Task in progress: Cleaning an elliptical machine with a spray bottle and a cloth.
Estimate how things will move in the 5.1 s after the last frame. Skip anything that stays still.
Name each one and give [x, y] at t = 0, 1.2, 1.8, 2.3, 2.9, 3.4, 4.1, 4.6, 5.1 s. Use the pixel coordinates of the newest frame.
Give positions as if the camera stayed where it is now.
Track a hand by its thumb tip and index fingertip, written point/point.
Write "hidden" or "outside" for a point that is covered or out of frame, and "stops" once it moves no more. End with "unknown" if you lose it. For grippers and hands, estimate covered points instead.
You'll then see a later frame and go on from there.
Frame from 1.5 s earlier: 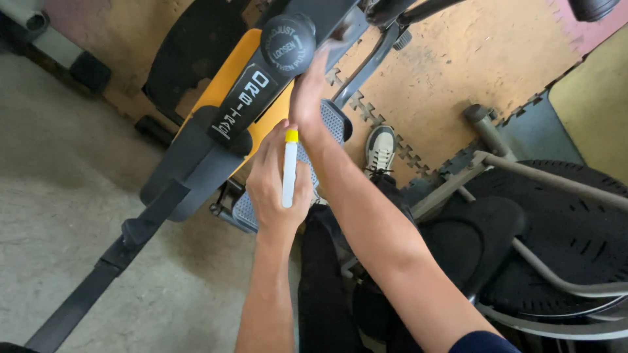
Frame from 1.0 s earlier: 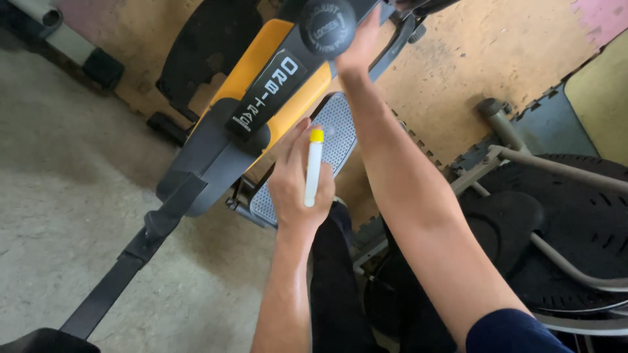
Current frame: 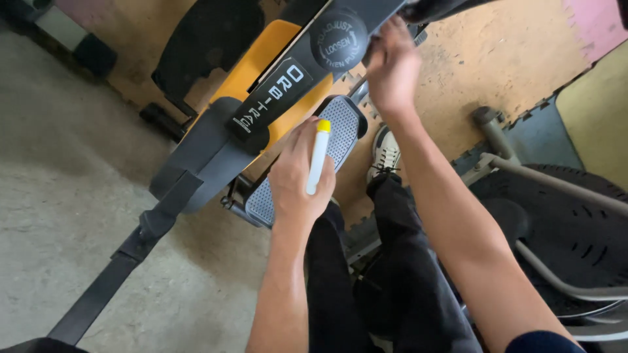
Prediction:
green spray bottle with white and yellow nozzle: [316, 162] [323, 162] [371, 132] [385, 122] [352, 151] [352, 147] [359, 91] [344, 123] [335, 131]
gray cleaning cloth: [378, 41] hidden hidden [368, 64] [380, 34] [344, 83] [414, 50] [342, 79] [354, 71]
left hand: [324, 150]/[315, 117] [332, 156]/[322, 123] [377, 129]/[376, 96] [391, 120]/[386, 85] [359, 149]/[353, 118] [361, 144]/[351, 117] [363, 91]/[360, 80] [348, 122]/[347, 92] [339, 130]/[336, 100]
right hand: [379, 39]/[372, 14] [353, 72]/[345, 52] outside [388, 35]/[383, 35] [377, 56]/[376, 23] [362, 91]/[355, 70] [420, 72]/[422, 44] [354, 88]/[353, 75] [370, 73]/[366, 68]

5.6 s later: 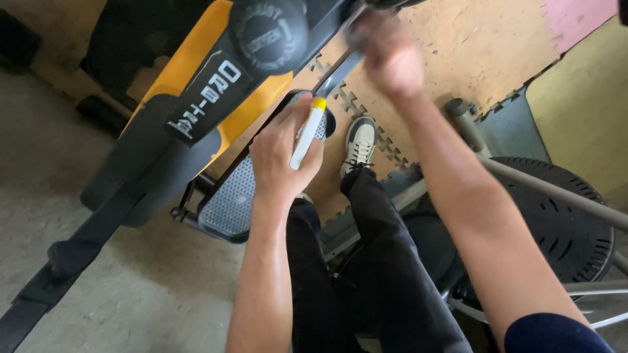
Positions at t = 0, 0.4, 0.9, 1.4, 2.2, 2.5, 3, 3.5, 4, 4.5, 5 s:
green spray bottle with white and yellow nozzle: [306, 137] [333, 128] [324, 133] [352, 115] [347, 107] [349, 108] [333, 104] [295, 154] [281, 197] [282, 183] [295, 189]
gray cleaning cloth: [359, 31] [373, 30] [337, 81] [410, 78] [371, 47] [372, 30] [372, 43] [347, 69] [308, 105] [328, 116] [318, 108]
left hand: [312, 132]/[313, 100] [339, 128]/[343, 94] [329, 129]/[328, 104] [358, 114]/[356, 101] [343, 121]/[352, 75] [344, 126]/[355, 75] [341, 114]/[334, 72] [305, 158]/[298, 123] [285, 205]/[280, 177] [286, 196]/[278, 167] [299, 201]/[292, 172]
right hand: [373, 42]/[360, 37] outside/[373, 6] [345, 83]/[340, 75] [411, 75]/[414, 62] [374, 49]/[382, 30] [373, 47]/[376, 29] [381, 37]/[387, 15] [355, 89]/[343, 87] [320, 118]/[309, 100] [329, 133]/[327, 119] [326, 133]/[310, 107]

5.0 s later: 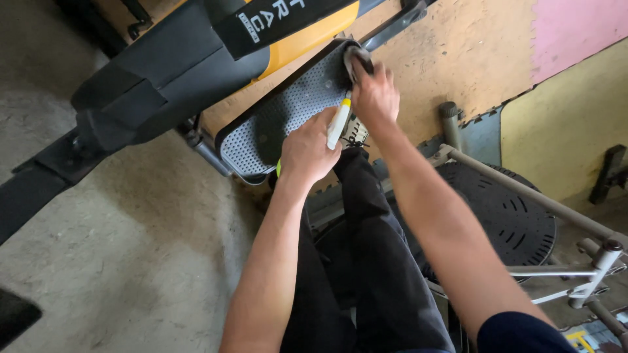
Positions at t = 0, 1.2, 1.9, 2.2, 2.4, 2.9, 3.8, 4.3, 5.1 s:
green spray bottle with white and yellow nozzle: [335, 128] [328, 126] [330, 126] [333, 128] [330, 125] [319, 123] [267, 173] [259, 130] [268, 215]
gray cleaning cloth: [357, 62] [361, 85] [361, 83] [344, 65] [351, 67] [357, 93] [322, 65] [260, 92] hidden
left hand: [337, 141]/[336, 110] [326, 137]/[333, 108] [330, 136]/[334, 108] [334, 140]/[338, 108] [330, 135]/[333, 103] [322, 136]/[317, 97] [274, 177]/[262, 144] [278, 169]/[265, 152] [265, 206]/[248, 194]
right hand: [358, 89]/[350, 59] [351, 105]/[355, 88] [352, 96]/[352, 89] [343, 65]/[342, 56] [350, 75]/[350, 52] [350, 102]/[358, 95] [330, 82]/[320, 55] [290, 113]/[267, 88] [259, 126]/[254, 108]

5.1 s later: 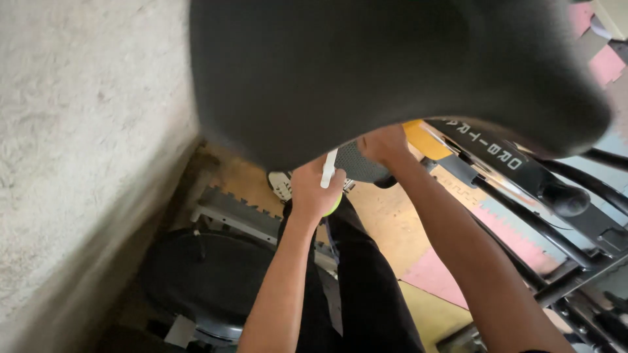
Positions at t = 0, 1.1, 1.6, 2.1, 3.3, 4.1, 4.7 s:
green spray bottle with white and yellow nozzle: [330, 176] [297, 172] [278, 178] [258, 177] [268, 170] [236, 166] [242, 144]
gray cleaning cloth: hidden [305, 63] [282, 34] [297, 53] [306, 38] [242, 97] [272, 46]
left hand: [338, 171]/[337, 152] [303, 173]/[292, 143] [285, 175]/[273, 146] [264, 178]/[253, 151] [273, 172]/[264, 146] [240, 165]/[228, 147] [246, 143]/[242, 121]
right hand: [358, 128]/[363, 117] [331, 90]/[310, 73] [285, 33]/[284, 23] [317, 72]/[297, 61] [329, 70]/[324, 65] [235, 104]/[245, 95] [270, 53]/[273, 39]

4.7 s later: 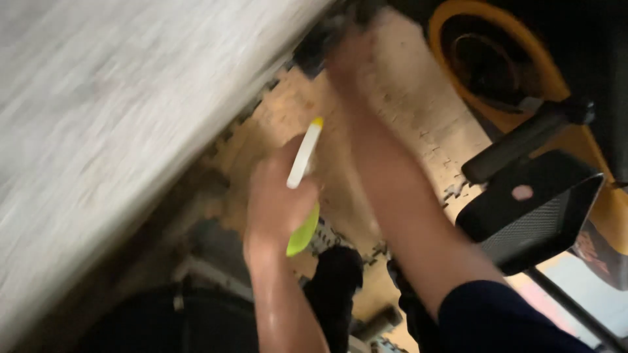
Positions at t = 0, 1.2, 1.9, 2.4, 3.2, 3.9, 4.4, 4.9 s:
green spray bottle with white and yellow nozzle: [303, 176] outside outside outside outside outside outside outside
gray cleaning cloth: [343, 24] [316, 195] [457, 253] [546, 204] [543, 213] [539, 190] [554, 213] [453, 250]
left hand: [313, 178]/[309, 132] outside/[374, 300] outside outside outside outside outside outside
right hand: [338, 35]/[350, 12] [333, 225]/[327, 186] [478, 282]/[449, 268] [564, 210]/[573, 187] [549, 199]/[578, 187] [545, 172]/[595, 152] [563, 234]/[598, 201] [486, 266]/[467, 260]

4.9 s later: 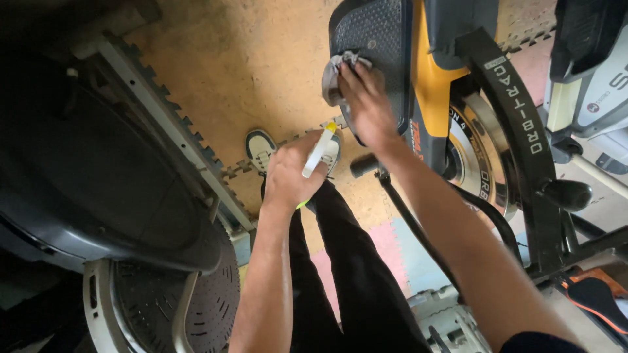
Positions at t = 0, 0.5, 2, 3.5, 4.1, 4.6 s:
green spray bottle with white and yellow nozzle: [316, 158] [319, 157] [343, 161] [362, 53] [366, 51] [372, 77]
gray cleaning cloth: [339, 76] [339, 81] [381, 127] outside [393, 5] outside
left hand: [320, 162]/[323, 133] [323, 164]/[329, 136] [345, 168]/[348, 140] [370, 57]/outside [374, 57]/outside [374, 85]/[376, 19]
right hand: [356, 98]/[345, 81] [361, 98]/[340, 80] [386, 143]/[381, 133] [363, 49]/outside [370, 54]/outside [418, 4]/outside

